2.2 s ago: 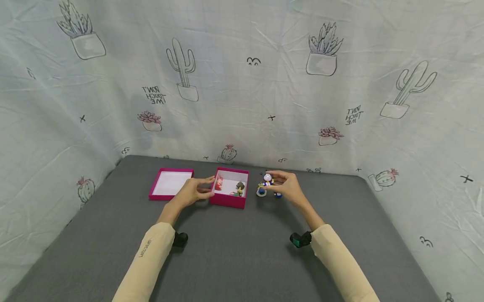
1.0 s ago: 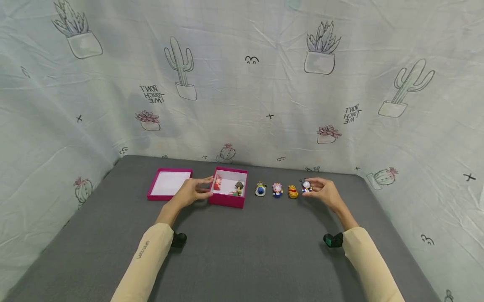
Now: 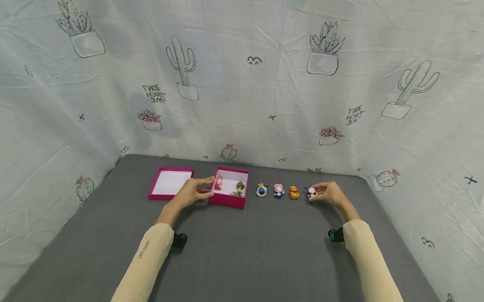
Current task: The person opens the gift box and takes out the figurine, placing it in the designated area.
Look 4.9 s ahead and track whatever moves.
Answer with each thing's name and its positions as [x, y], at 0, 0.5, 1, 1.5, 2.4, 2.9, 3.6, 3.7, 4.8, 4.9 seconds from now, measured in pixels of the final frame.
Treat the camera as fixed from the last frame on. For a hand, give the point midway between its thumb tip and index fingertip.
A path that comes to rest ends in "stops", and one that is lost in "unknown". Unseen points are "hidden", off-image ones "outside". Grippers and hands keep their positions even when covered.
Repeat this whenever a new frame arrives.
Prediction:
left hand: [211, 188] [211, 189] [211, 189] [211, 189] [211, 188] [211, 189] [212, 187] [212, 187] [212, 178] [212, 177]
right hand: [309, 195] [308, 197] [306, 196] [306, 195] [312, 182] [254, 181] [245, 185] [245, 184] [244, 171] [241, 169]

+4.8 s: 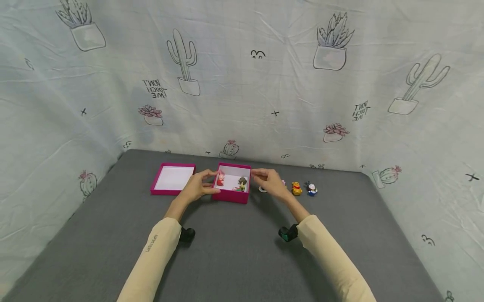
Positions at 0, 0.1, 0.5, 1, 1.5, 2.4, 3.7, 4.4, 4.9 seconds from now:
right hand: [249, 176] [247, 173] [228, 172] [221, 177] [215, 183] stops

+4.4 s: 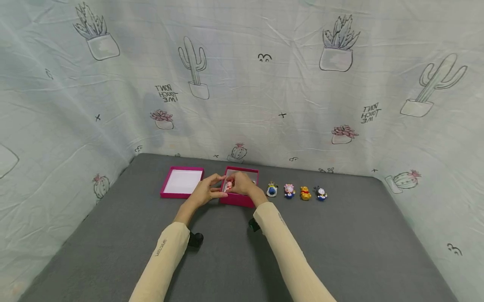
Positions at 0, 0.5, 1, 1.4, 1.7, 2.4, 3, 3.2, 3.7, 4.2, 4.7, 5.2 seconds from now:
pink piglet figurine: [229, 185] [231, 181] [229, 180] [234, 177] [237, 174] [241, 174] [245, 175] [247, 177] [253, 184] [261, 201] [269, 212] [273, 209]
right hand: [223, 187] [225, 185] [224, 183] [226, 180] [229, 176] [234, 176] [238, 177] [239, 178] [246, 185] [255, 203] [262, 215] [266, 213]

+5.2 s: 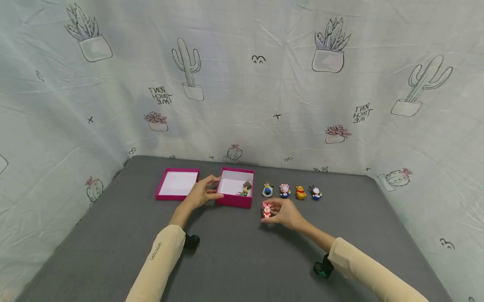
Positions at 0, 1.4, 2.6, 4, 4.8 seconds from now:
right hand: [260, 214] [259, 215] [262, 212] [246, 175] [239, 183]

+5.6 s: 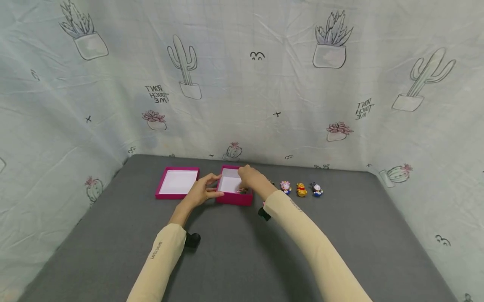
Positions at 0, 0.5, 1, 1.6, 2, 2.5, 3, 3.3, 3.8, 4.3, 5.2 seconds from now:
dark-haired figurine in green: [245, 189] [245, 191] hidden hidden hidden [237, 180] [238, 181] [238, 181] [234, 179] [239, 177] [269, 177]
right hand: [238, 185] [239, 186] [239, 187] [236, 186] [233, 187] [230, 183] [231, 184] [230, 182] [230, 181] [234, 178] [265, 178]

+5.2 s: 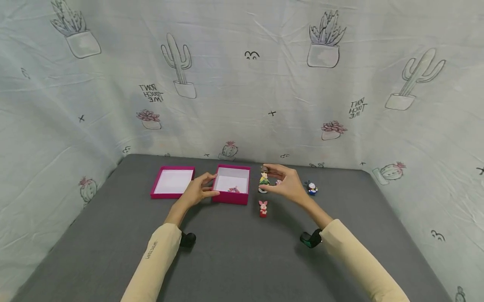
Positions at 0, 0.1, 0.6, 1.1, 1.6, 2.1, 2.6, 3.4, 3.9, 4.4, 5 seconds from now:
dark-haired figurine in green: [264, 176] [267, 177] [272, 184] [279, 198] [287, 199] [289, 195] [286, 200] [281, 205] stops
right hand: [260, 177] [263, 178] [269, 186] [275, 200] [284, 201] [286, 197] [282, 203] [279, 207] stops

